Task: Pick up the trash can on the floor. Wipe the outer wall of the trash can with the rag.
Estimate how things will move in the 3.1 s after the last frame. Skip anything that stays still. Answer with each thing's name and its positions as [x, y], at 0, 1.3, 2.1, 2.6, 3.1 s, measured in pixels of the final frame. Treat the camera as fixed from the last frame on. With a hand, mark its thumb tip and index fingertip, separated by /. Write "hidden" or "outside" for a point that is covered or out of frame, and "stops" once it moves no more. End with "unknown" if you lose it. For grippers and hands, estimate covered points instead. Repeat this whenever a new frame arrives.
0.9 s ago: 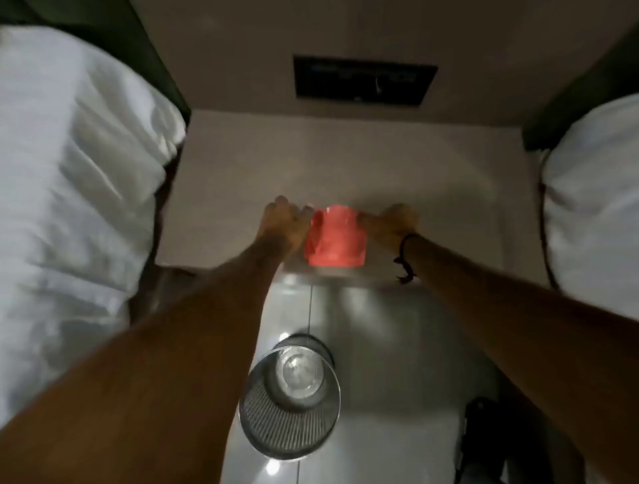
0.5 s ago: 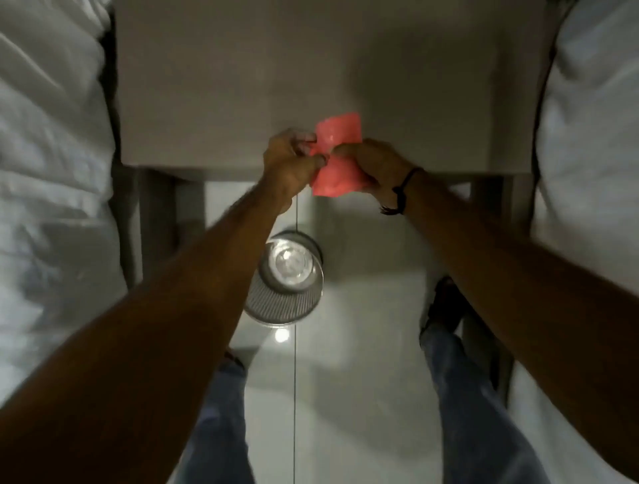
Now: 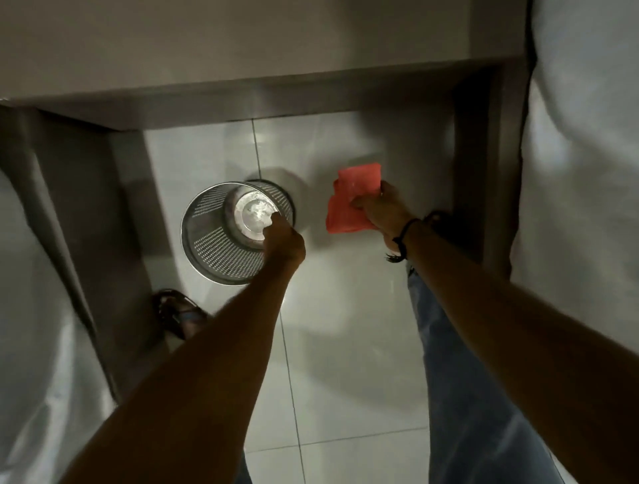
pink-red rag: [353, 199] [238, 246] [237, 256] [238, 242] [240, 250]
perforated metal trash can: [236, 231] [235, 259] [244, 268] [242, 267] [236, 271]
left hand: [285, 232]/[278, 223] [173, 221]/[230, 219] [180, 238]/[227, 235] [183, 234]/[233, 241] [185, 218]/[237, 226]
right hand: [354, 208]/[357, 192] [233, 270]/[234, 237] [233, 281]/[233, 248] [232, 260]/[234, 231] [229, 269]/[235, 237]

